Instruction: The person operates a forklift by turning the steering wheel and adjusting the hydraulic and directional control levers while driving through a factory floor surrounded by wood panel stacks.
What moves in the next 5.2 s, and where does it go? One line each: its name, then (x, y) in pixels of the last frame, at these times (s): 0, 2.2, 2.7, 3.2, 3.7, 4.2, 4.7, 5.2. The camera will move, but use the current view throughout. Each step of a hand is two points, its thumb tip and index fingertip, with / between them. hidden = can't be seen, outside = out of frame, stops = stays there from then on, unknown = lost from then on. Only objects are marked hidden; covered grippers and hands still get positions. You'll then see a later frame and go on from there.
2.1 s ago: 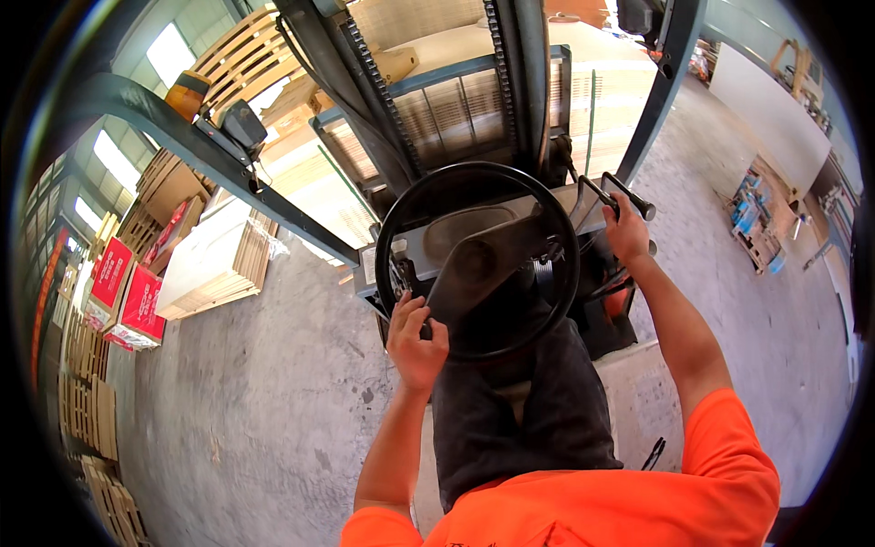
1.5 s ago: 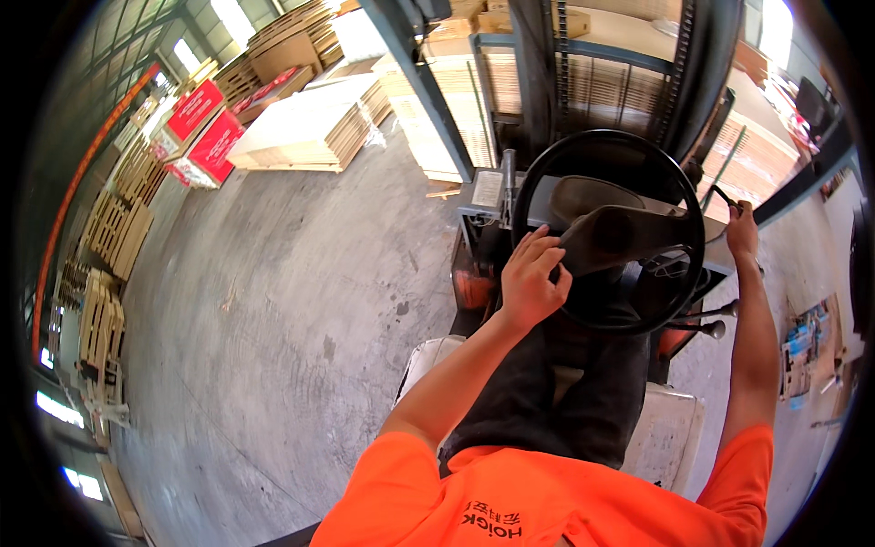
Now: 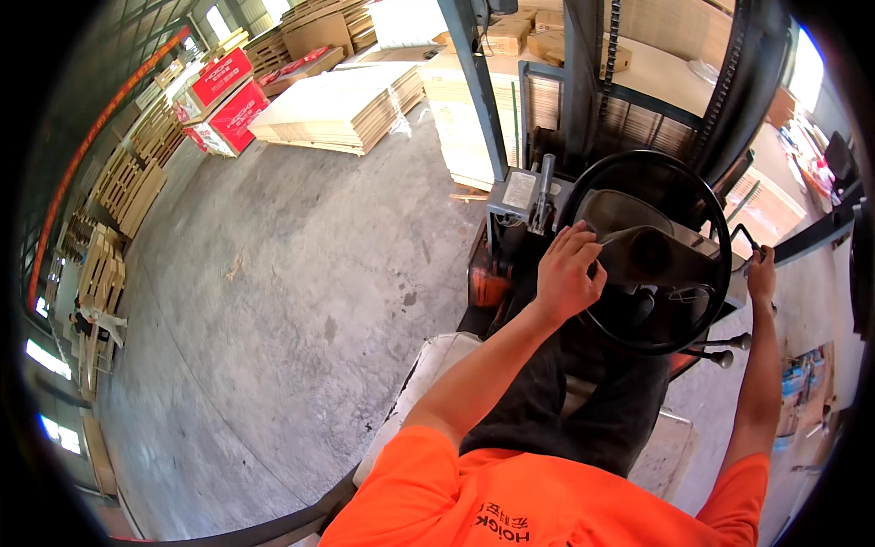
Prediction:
bent hydraulic lift lever: (751, 238) hidden (744, 275) stops
bent hydraulic tilt lever: (763, 300) (763, 300) (763, 300) (763, 300) (775, 246) (767, 243) (761, 261) (761, 240)
direction lever with round knob: (719, 358) (719, 358) (707, 368) (686, 432) stops
left hand: (593, 260)/(595, 249) (607, 256)/(604, 250) (589, 257)/(589, 245) (589, 256)/(590, 244) (587, 239)/(591, 230) (576, 199)/(579, 188) (572, 182)/(575, 171) (630, 146)/(632, 135)
right hand: (755, 252)/(760, 247) (737, 313)/(738, 304) (708, 361)/(708, 368) (722, 368)/(730, 358) (788, 249)/(787, 243) (776, 242)/(774, 239) (768, 275)/(764, 268) (770, 251)/(766, 243)

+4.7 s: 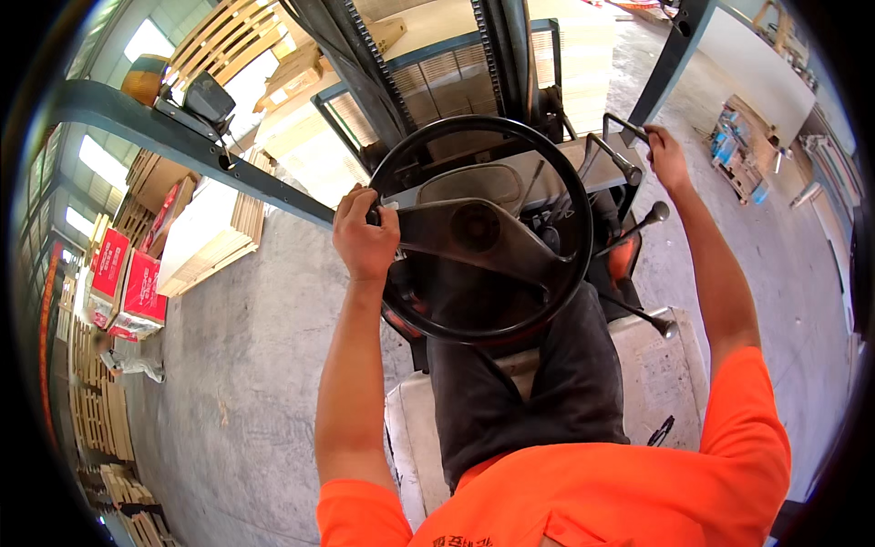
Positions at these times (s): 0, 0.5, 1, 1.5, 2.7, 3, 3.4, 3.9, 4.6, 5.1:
black steering wheel: (477, 228) (477, 219) (471, 201) (458, 206) (472, 212) (478, 238) (494, 317) (449, 444) (357, 527) outside
bent hydraulic lift lever: (615, 156) (615, 156) (615, 156) (596, 134) (607, 166) (605, 186) (644, 259) (659, 417) outside outside
bent hydraulic tilt lever: (632, 129) (622, 106) (632, 116) (632, 151) stops
left hand: (378, 204)/(374, 192) (415, 125)/(413, 112) (573, 127)/(573, 120) (510, 90)/(507, 80) (467, 277)/(463, 263) (601, 237)/(595, 222) (527, 192)/(497, 181) (585, 497)/(585, 483) (306, 495)/(308, 479) outside
right hand: (652, 132)/(645, 127) (640, 109)/(633, 102) (646, 120)/(638, 109) (606, 148)/(600, 130) (616, 183)/(611, 168) (616, 192)/(610, 178) (649, 261)/(645, 242) (662, 401)/(665, 377) outside outside

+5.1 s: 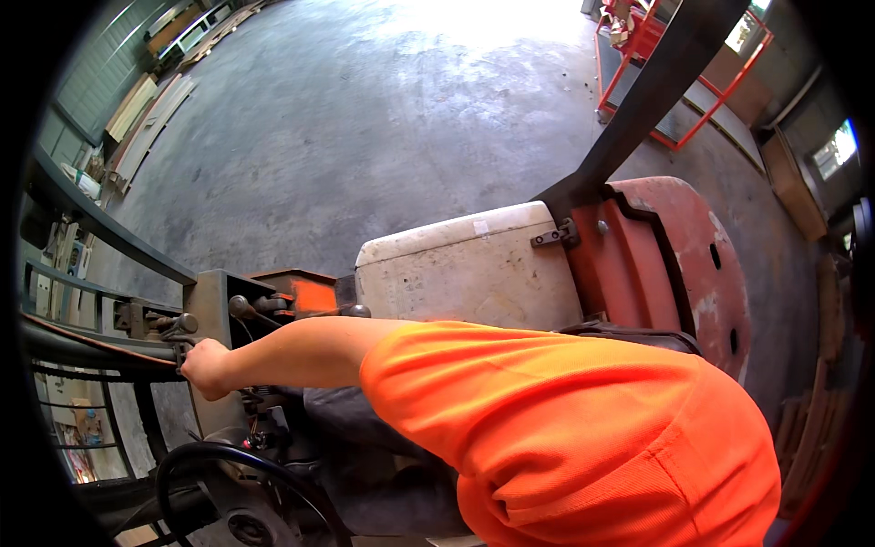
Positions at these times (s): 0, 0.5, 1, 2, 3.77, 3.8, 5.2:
black steering wheel: (249, 517) (227, 511) (197, 489) (198, 525) (210, 518) (209, 524) outside
bent hydraulic lift lever: (183, 356) (156, 341) (142, 360) (116, 401) (123, 409) (123, 412) (123, 441)
direction lever with round knob: (355, 313) (355, 313) (318, 317) (283, 321) (252, 307) stops
left hand: outside (214, 465)/(202, 448) outside (245, 472)/(231, 466) (127, 489)/(127, 494) (136, 520)/(132, 523) (368, 541)/(356, 545)
right hand: (216, 387)/(212, 383) (183, 375)/(178, 369) (143, 352)/(134, 349) (292, 302)/(291, 298) (160, 338)/(154, 332) (160, 341)/(155, 335) (141, 380)/(137, 376)

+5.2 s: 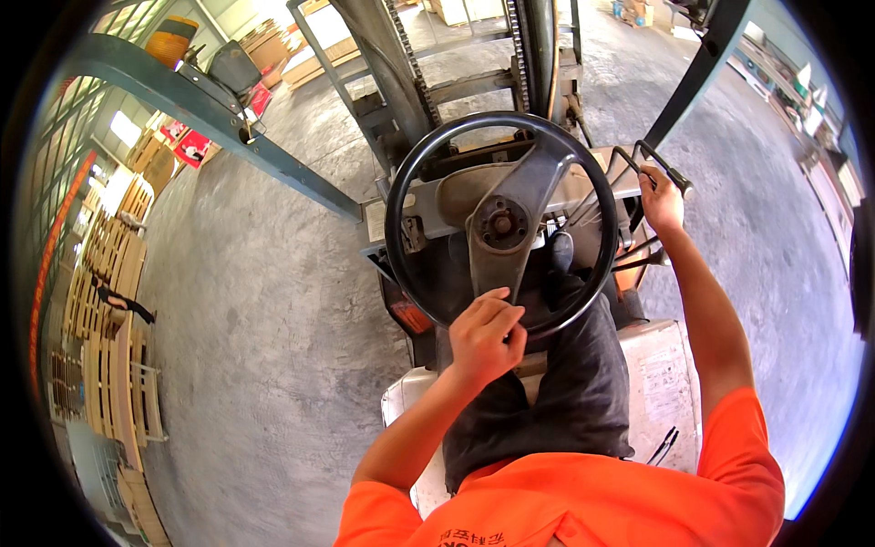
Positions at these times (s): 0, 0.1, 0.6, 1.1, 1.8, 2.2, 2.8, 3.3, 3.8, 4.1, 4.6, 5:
black steering wheel: (500, 226) (498, 242) (461, 442) outside outside (468, 533) (371, 459) (286, 360) (266, 259) (277, 213) (272, 175) (269, 142)
bent hydraulic lift lever: (633, 164) (638, 166) (704, 351) outside (709, 545) (725, 472) (599, 201) (434, 114) (384, 77) (381, 63) (370, 59) (366, 43)
left hand: (512, 317)/(519, 310) (497, 339)/(503, 332) (360, 472)/(354, 468) outside outside (314, 531)/(300, 519) (453, 303)/(451, 276) (390, 240)/(392, 216) (390, 270)/(388, 260) (380, 217)/(378, 207) (296, 251)/(294, 247) (225, 158)/(225, 152)
right hand: (643, 174)/(643, 167) (644, 174)/(644, 167) (686, 281)/(687, 262) (675, 504)/(685, 484) (675, 499)/(683, 471) (701, 393)/(710, 358) (593, 160)/(597, 138) (488, 102)/(503, 92) (446, 75)/(460, 67) (437, 66)/(449, 61) (425, 59)/(434, 56) (417, 40)/(427, 37)

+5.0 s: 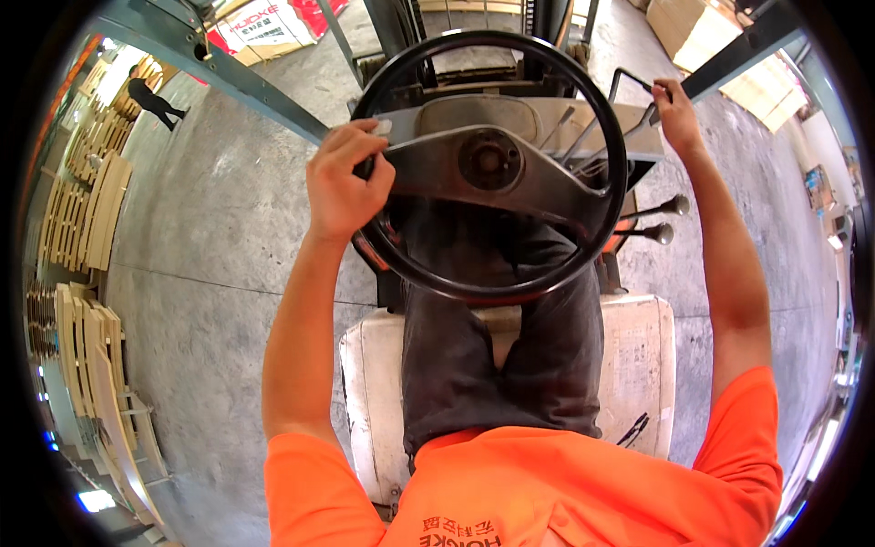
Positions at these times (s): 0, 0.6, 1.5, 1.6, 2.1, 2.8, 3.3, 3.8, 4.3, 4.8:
black steering wheel: (488, 164) (478, 108) (476, 83) (483, 89) (471, 100) (487, 89) (494, 87) (493, 101) (498, 110) (493, 115)
bent hydraulic lift lever: (643, 83) (634, 52) (633, 53) (637, 67) (648, 68) (643, 63) (655, 69) (659, 75) (665, 72) (662, 65)
left hand: (377, 154)/(380, 144) (599, 88)/(595, 80) (603, 115)/(609, 106) (593, 58)/(595, 48) outside (611, 98)/(616, 93) (408, 142)/(416, 134) (385, 104)/(393, 94) (386, 109)/(396, 98) (383, 115)/(389, 106)
right hand: (653, 86)/(655, 83) (647, 57)/(650, 58) (645, 68)/(651, 67) (646, 86)/(653, 82) (647, 83)/(653, 80) (655, 80)/(661, 77) (656, 83)/(663, 81) (658, 85)/(664, 84) (663, 79)/(670, 77) (666, 66)/(673, 67)

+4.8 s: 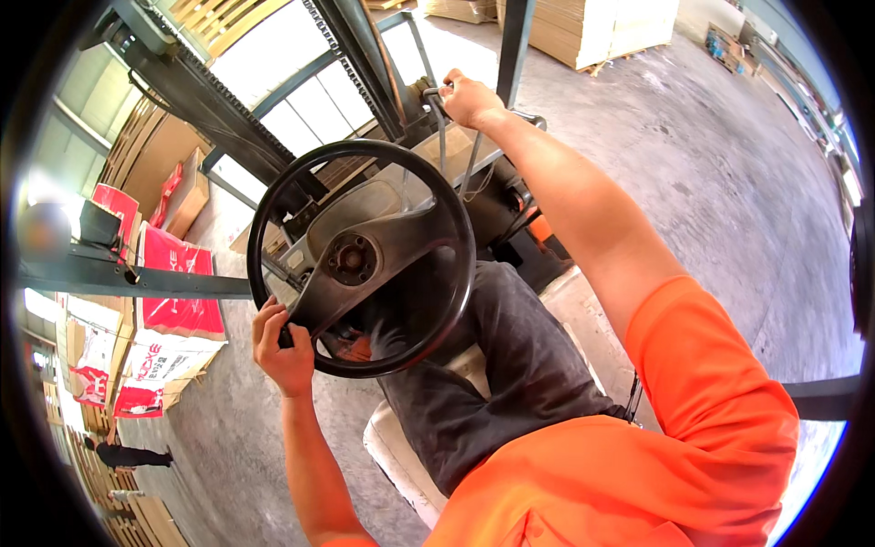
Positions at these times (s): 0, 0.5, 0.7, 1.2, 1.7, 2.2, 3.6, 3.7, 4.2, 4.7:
black steering wheel: (361, 257) (366, 259) (368, 257) (369, 259) (374, 262) (370, 266) (349, 254) (347, 253) (342, 257) (347, 245)
bent hydraulic lift lever: (437, 92) (445, 88) (450, 95) (486, 130) stops
bent hydraulic tilt lever: (526, 118) (526, 118) (526, 118) (503, 111) (509, 112) (535, 107) (550, 132) (550, 132) (547, 135) (540, 140)
left hand: (288, 325)/(286, 315) (289, 324)/(288, 315) (292, 321)/(290, 311) (317, 332)/(314, 324) (324, 324)/(320, 316) (347, 309)/(339, 303) (322, 300)/(314, 293) (322, 299)/(313, 293) (311, 299)/(302, 293) (307, 300)/(301, 292)
right hand: (442, 88)/(448, 81) (449, 83)/(455, 78) (461, 94)/(467, 88) (489, 121)/(497, 117) (497, 127)/(489, 129) (527, 150)/(520, 132) (551, 139)/(550, 131) (552, 139)/(551, 131) (551, 142)/(550, 135) (545, 151)/(544, 140)

